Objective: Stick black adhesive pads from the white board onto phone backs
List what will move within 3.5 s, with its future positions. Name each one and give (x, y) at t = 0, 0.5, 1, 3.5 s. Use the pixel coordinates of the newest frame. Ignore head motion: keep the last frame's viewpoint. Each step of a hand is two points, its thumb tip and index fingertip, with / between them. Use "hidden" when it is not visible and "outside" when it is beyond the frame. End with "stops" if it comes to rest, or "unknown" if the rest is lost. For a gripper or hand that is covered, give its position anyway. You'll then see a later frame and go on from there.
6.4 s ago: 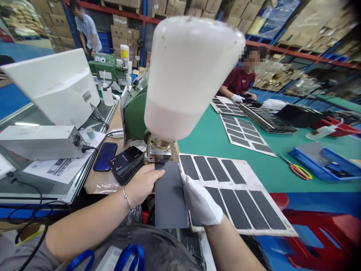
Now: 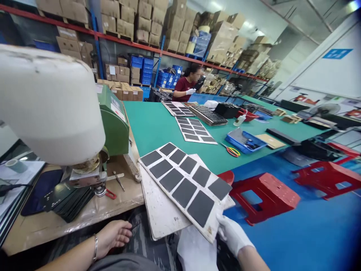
black rectangular panel: (219, 188) (180, 147) (151, 117) hidden
white board with black pads: (182, 183) (162, 144) (146, 113) hidden
left hand: (130, 221)/(132, 227) (99, 233)/(104, 228) (97, 235)/(102, 221) (98, 233)/(97, 231)

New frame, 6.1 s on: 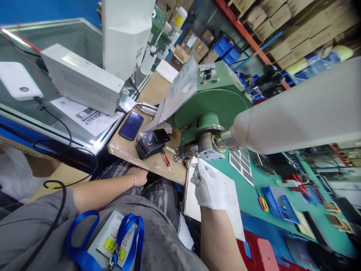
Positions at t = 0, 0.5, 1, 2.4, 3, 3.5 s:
thin metal tool: (198, 161) (199, 161) (200, 161) (200, 159) (198, 160) (189, 165)

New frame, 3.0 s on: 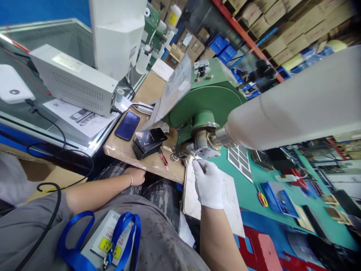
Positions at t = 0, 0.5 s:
thin metal tool: (194, 158) (185, 163)
right hand: (195, 161)/(193, 163) (185, 166)/(186, 161)

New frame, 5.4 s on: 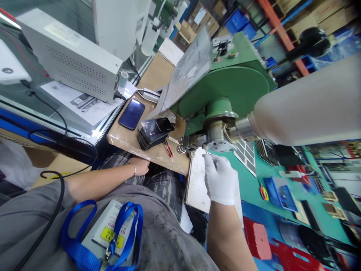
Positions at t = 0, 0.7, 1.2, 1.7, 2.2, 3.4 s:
thin metal tool: (206, 152) (210, 158) (220, 164) (204, 165) hidden (214, 160)
black rectangular panel: (156, 128) (156, 128) (156, 128) (156, 128) (161, 127) (164, 173)
left hand: (148, 169)/(147, 165) (149, 170)/(147, 167) (152, 170)/(150, 169) (155, 172)/(154, 171) (178, 135)/(174, 132) (169, 187)/(190, 165)
right hand: (207, 155)/(207, 157) (203, 155)/(205, 159) (211, 159)/(205, 158) (202, 167)/(194, 161) (186, 144)/(184, 146) (203, 177)/(182, 171)

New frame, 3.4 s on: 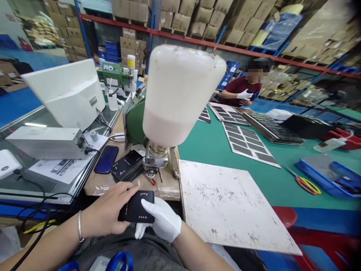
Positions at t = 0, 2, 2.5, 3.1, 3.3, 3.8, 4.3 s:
black rectangular panel: (137, 206) (168, 201) (115, 199) (172, 185) (172, 182) (105, 178) (162, 187)
black rectangular panel: hidden (148, 204) (74, 227) (134, 208) (127, 209) (23, 227) (115, 215)
left hand: (126, 221)/(141, 189) (167, 179)/(165, 185) (111, 177)/(118, 173) (157, 180)/(157, 185) (157, 173)/(156, 181) (84, 175)/(86, 184) (149, 177)/(150, 186)
right hand: (146, 197)/(134, 198) (183, 188)/(170, 176) (118, 179)/(115, 179) (185, 187)/(180, 181) (185, 183)/(179, 175) (121, 180)/(116, 170) (177, 188)/(171, 179)

